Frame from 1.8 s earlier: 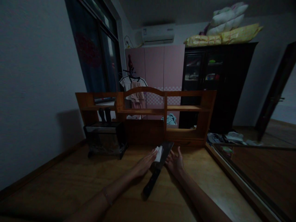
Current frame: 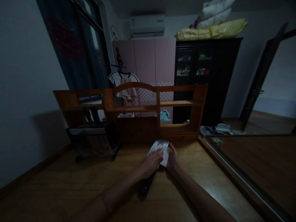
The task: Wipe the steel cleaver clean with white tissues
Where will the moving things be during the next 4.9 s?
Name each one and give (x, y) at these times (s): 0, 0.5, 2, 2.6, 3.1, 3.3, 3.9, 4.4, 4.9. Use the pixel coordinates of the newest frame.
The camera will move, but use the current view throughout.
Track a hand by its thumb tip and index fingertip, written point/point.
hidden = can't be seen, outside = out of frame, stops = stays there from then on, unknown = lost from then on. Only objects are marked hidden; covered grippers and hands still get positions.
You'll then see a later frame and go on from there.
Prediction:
steel cleaver with black handle: (154, 163) (155, 164) (155, 163) (153, 164) (146, 160) (143, 160) (143, 162) (143, 165) (142, 167)
white tissue: (162, 155) (166, 143) (151, 156) (154, 151) (152, 143) (146, 142) (143, 139) (143, 149) (141, 151)
left hand: (162, 159)/(166, 152) (167, 145)/(169, 140) (149, 166)/(153, 155) (157, 161)/(156, 148) (152, 153)/(153, 141) (149, 151)/(148, 140) (142, 154)/(134, 142) (142, 156)/(142, 146) (142, 154)/(144, 149)

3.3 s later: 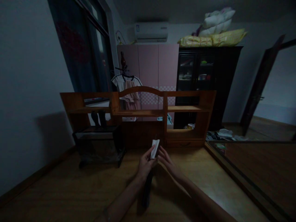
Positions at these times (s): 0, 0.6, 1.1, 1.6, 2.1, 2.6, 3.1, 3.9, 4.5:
steel cleaver with black handle: (152, 168) (150, 169) (151, 173) (150, 175) (152, 174) (156, 182) (154, 185) (155, 187) (156, 188)
white tissue: (154, 149) (150, 145) (151, 156) (151, 158) (162, 151) (159, 164) (150, 162) (159, 164) (152, 164)
left hand: (158, 158)/(156, 146) (150, 161)/(140, 148) (150, 163)/(149, 153) (149, 161)/(151, 155) (148, 155)/(157, 157) (151, 158)/(160, 158) (149, 157)/(160, 158) (151, 157)/(161, 157) (149, 159)/(159, 159)
right hand: (160, 156)/(160, 147) (154, 142)/(154, 143) (151, 157)/(153, 147) (154, 167)/(152, 157) (167, 150)/(163, 150) (163, 157)/(160, 148) (151, 171)/(148, 157) (157, 166)/(155, 157) (151, 169)/(148, 159)

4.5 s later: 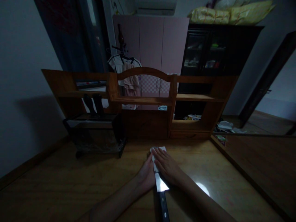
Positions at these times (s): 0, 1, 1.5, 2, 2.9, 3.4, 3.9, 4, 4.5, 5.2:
steel cleaver with black handle: (162, 183) (158, 175) (157, 175) (157, 175) (159, 178) (158, 176) (155, 173) stops
white tissue: (158, 157) (155, 159) (161, 152) (154, 159) (161, 151) (162, 152) (160, 154) (165, 152) (154, 162) (154, 162)
left hand: (154, 151)/(165, 152) (151, 150)/(162, 151) (150, 148)/(160, 146) (149, 148)/(159, 149) (153, 148)/(165, 147) (151, 148)/(162, 147) (145, 148)/(157, 146) (146, 147)/(158, 146) (146, 148)/(158, 149) (146, 148)/(158, 149)
right hand: (156, 163)/(152, 151) (154, 168)/(149, 152) (161, 159)/(156, 147) (157, 165)/(150, 153) (161, 157)/(157, 145) (163, 158)/(158, 146) (164, 161)/(157, 150) (168, 159)/(161, 147) (157, 169)/(149, 157) (158, 169)/(149, 157)

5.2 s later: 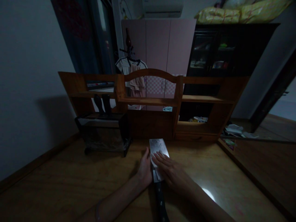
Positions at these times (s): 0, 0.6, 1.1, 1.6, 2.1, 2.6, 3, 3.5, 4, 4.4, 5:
white tissue: (159, 163) (169, 152) (161, 159) (170, 151) (160, 159) (159, 159) (162, 159) (162, 158) (170, 154) (156, 163) (153, 169)
right hand: (162, 170)/(154, 157) (172, 159)/(166, 147) (164, 164)/(157, 153) (172, 158)/(166, 146) (163, 167)/(156, 155) (164, 167)/(155, 155) (165, 165)/(157, 153) (165, 166)/(158, 152) (170, 159)/(165, 148) (160, 170)/(153, 157) (159, 177)/(149, 163)

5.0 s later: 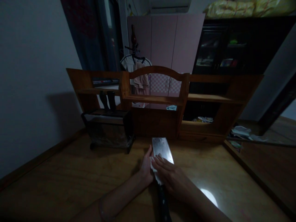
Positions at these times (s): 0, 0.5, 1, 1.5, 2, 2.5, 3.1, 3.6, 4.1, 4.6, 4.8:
steel cleaver with black handle: (162, 174) (158, 168) stops
white tissue: (156, 167) (165, 158) (166, 159) (155, 167) (169, 155) (159, 165) (167, 158) (159, 165) (168, 165) (155, 163) (155, 164)
left hand: (153, 146)/(162, 151) (151, 142)/(162, 144) (150, 141)/(161, 143) (149, 142)/(159, 143) (150, 143)/(160, 144) stops
right hand: (162, 175)/(153, 161) (170, 167)/(160, 154) (171, 166)/(161, 153) (161, 177)/(151, 164) (172, 161)/(165, 151) (164, 173)/(154, 163) (170, 168)/(162, 155) (166, 179)/(155, 162) (174, 171)/(161, 161) (162, 174)/(151, 165) (164, 176)/(152, 164)

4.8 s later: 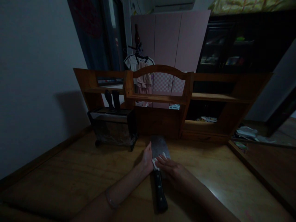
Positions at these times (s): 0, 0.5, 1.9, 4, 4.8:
white tissue: (158, 162) (172, 158) (156, 161) (157, 158) (164, 153)
right hand: (167, 173)/(155, 162) (176, 163)/(167, 157) (159, 174)/(154, 160) (164, 173)/(156, 159) (166, 165)/(162, 152)

